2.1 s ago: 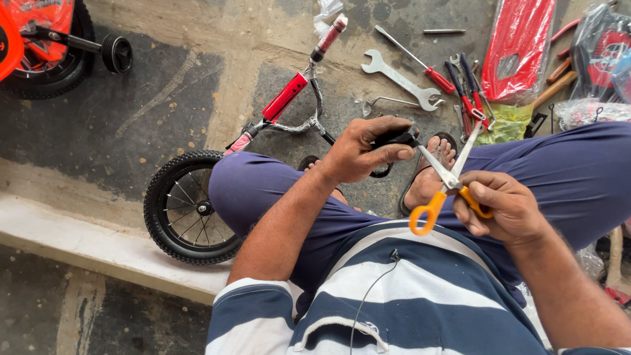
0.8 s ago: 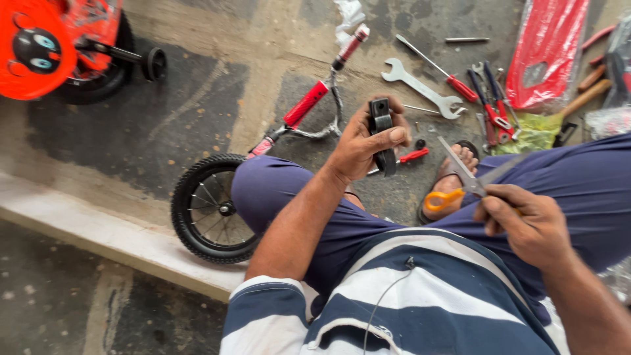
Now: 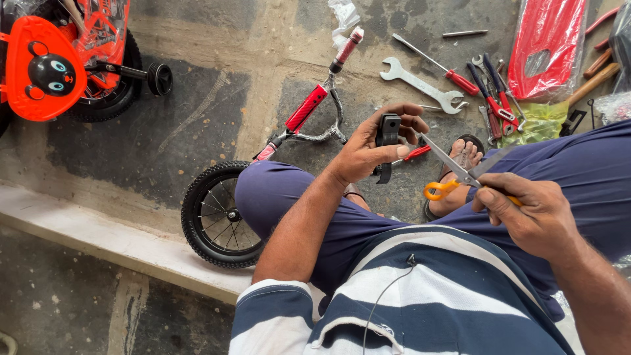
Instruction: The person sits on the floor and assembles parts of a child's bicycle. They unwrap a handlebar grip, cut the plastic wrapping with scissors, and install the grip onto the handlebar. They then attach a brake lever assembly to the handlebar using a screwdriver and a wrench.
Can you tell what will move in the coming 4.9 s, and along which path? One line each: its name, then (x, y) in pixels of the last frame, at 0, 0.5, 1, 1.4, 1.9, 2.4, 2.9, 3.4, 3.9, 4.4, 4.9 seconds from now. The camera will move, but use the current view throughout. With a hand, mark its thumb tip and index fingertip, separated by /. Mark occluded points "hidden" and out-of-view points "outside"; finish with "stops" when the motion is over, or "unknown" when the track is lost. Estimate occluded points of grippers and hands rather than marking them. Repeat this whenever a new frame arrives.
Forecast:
orange-handled scissors: (465, 178) (452, 170) (429, 176) (433, 182) (463, 176) (438, 166) (418, 167) (421, 159) (440, 165) (441, 143) (496, 131)
black plastic clamp bracket: (387, 136) (402, 146) (411, 150) (419, 159) (411, 145) (416, 150) (415, 154) (427, 158) (417, 150) (413, 150) (408, 144)
left hand: (405, 154)/(418, 109) (414, 160)/(429, 121) (420, 161)/(432, 118) (424, 166)/(438, 124) (429, 166)/(423, 122) (426, 168)/(422, 139) (425, 172)/(423, 143) (434, 172)/(434, 140) (424, 170)/(422, 127) (425, 169)/(421, 130) (425, 157)/(418, 131)
right hand: (482, 193)/(475, 182) (474, 192)/(472, 175) (468, 207)/(470, 182) (487, 191)/(471, 197) (517, 185)/(503, 185) (503, 173)/(499, 155) (498, 179)/(487, 156) (502, 162)/(507, 160) (514, 174)/(508, 155) (502, 149)/(512, 140) (531, 146)/(537, 131)

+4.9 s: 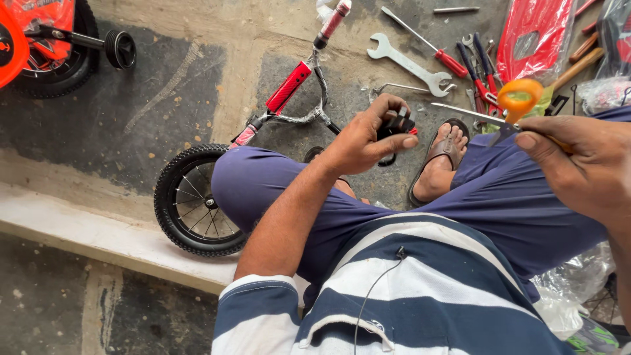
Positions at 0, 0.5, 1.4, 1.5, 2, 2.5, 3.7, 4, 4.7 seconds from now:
orange-handled scissors: (508, 126) (503, 123) (393, 144) (391, 151) stops
black plastic clamp bracket: (394, 128) (396, 108) (371, 92) (365, 88) (371, 105) (380, 106) (390, 93) (399, 89) (393, 101)
small metal screw: hidden hidden hidden hidden hidden (396, 94) (414, 94) (410, 89) (410, 93)
left hand: (412, 142)/(405, 114) (408, 117)/(403, 94) (394, 95)/(378, 77) (385, 91)/(379, 79) (376, 109)/(376, 80) (388, 107)/(379, 79) (402, 101)/(393, 102) (402, 96)/(401, 98) (410, 109)/(399, 80)
right hand: (520, 133)/(526, 117) (489, 151)/(491, 120) (388, 151)/(390, 148) (399, 146)/(401, 143) (408, 128)/(410, 126) (401, 87)/(402, 85) (424, 98)/(423, 87) (424, 97)/(420, 86) (417, 104)/(416, 96)

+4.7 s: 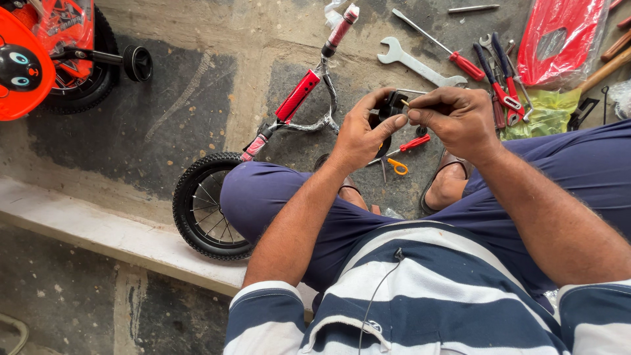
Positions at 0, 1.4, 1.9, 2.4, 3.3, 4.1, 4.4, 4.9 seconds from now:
black plastic clamp bracket: (388, 110) (400, 116) (402, 124) (403, 126) (405, 114) (408, 116) (408, 114) (410, 111)
small metal screw: (404, 103) hidden hidden hidden hidden (419, 101) (418, 105) (417, 98)
left hand: (406, 120)/(395, 88) (395, 99)/(406, 86) (402, 106)/(412, 91) (400, 106)/(409, 91) (410, 109)/(416, 92) (417, 114)/(421, 90) (417, 115)/(416, 86) (414, 112)/(413, 86)
right hand: (412, 114)/(411, 106) (416, 102)/(429, 103) (418, 98)/(430, 99) (414, 98)/(429, 106) (425, 91)/(424, 99) (429, 91)/(431, 101) (432, 96)/(435, 103) (429, 95)/(431, 110)

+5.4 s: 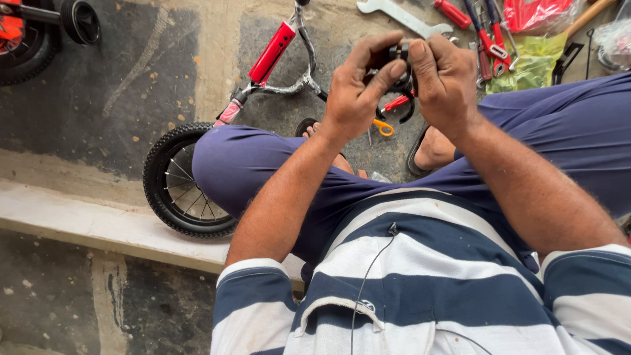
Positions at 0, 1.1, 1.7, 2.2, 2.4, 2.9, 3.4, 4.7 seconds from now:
black plastic clamp bracket: (397, 71) (404, 70) (402, 63) (390, 53) (389, 60) (385, 66) (383, 51) (372, 72)
left hand: (401, 68)/(400, 37) (410, 71)/(409, 38) (408, 64)/(407, 32) (395, 50)/(389, 20) (391, 43)/(383, 19) (374, 40)/(382, 31) (363, 45)/(370, 40) (380, 66)/(385, 46)
right hand: (415, 46)/(422, 64) (429, 51)/(432, 56) (430, 55)/(431, 52) (402, 77)/(400, 43) (389, 77)/(391, 49) (381, 77)/(384, 55) (389, 71)/(388, 45) (396, 59)/(403, 53)

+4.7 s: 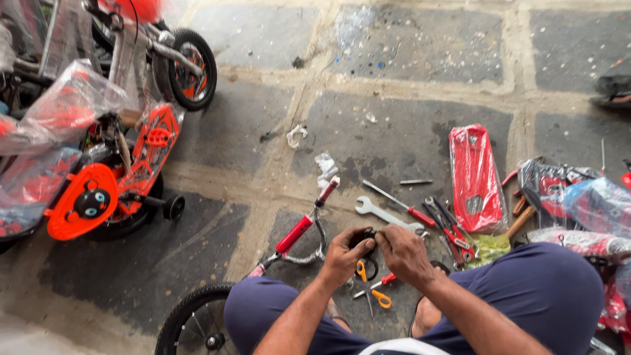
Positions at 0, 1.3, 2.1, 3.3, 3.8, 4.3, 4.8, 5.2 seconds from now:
black plastic clamp bracket: (365, 245) (370, 243) (369, 235) (358, 276) (351, 270) (363, 276) (373, 208) (373, 203)
left hand: (370, 241)/(373, 230) (360, 233)/(359, 232) (357, 226)/(355, 235) (350, 218)/(346, 222) (346, 213)/(343, 216) (338, 249)/(321, 244) (371, 237)/(366, 232) (361, 236)/(347, 215)
right hand: (378, 237)/(382, 235) (376, 255)/(375, 237) (375, 247)/(376, 228) (391, 269)/(394, 260) (366, 298)/(365, 291) (374, 314)/(375, 312) (370, 252)/(369, 241) (410, 266)/(412, 273)

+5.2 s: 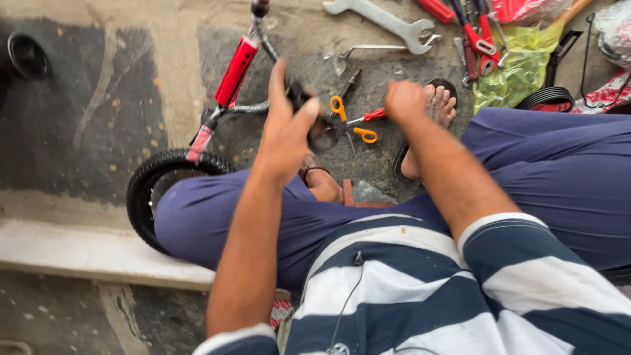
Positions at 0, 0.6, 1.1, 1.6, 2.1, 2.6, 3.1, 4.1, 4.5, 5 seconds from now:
black plastic clamp bracket: (309, 110) (282, 185) hidden hidden hidden hidden hidden hidden hidden hidden
bicycle handlebar with red pad and grips: (248, 78) (248, 78) (248, 78) (248, 78) (248, 78) (248, 78) (248, 78) (299, 41) (284, 29) (331, 49)
left hand: (312, 108)/(282, 66) (343, 115)/(316, 93) (348, 120)/(323, 106) (348, 119)/(326, 103) (354, 111)/(336, 94) (368, 90)/(363, 96) (345, 86)/(315, 79) (284, 35)/(288, 27) (300, 54)/(295, 36) (362, 70)/(360, 70)
right hand: (391, 86)/(393, 94) (345, 69)/(346, 61) (341, 114)/(339, 101) (344, 113)/(354, 104) (347, 110)/(360, 97) (369, 99)/(391, 89) (366, 84)/(380, 74) (331, 106)/(334, 112) (347, 102)/(328, 106) (355, 195)/(339, 171)

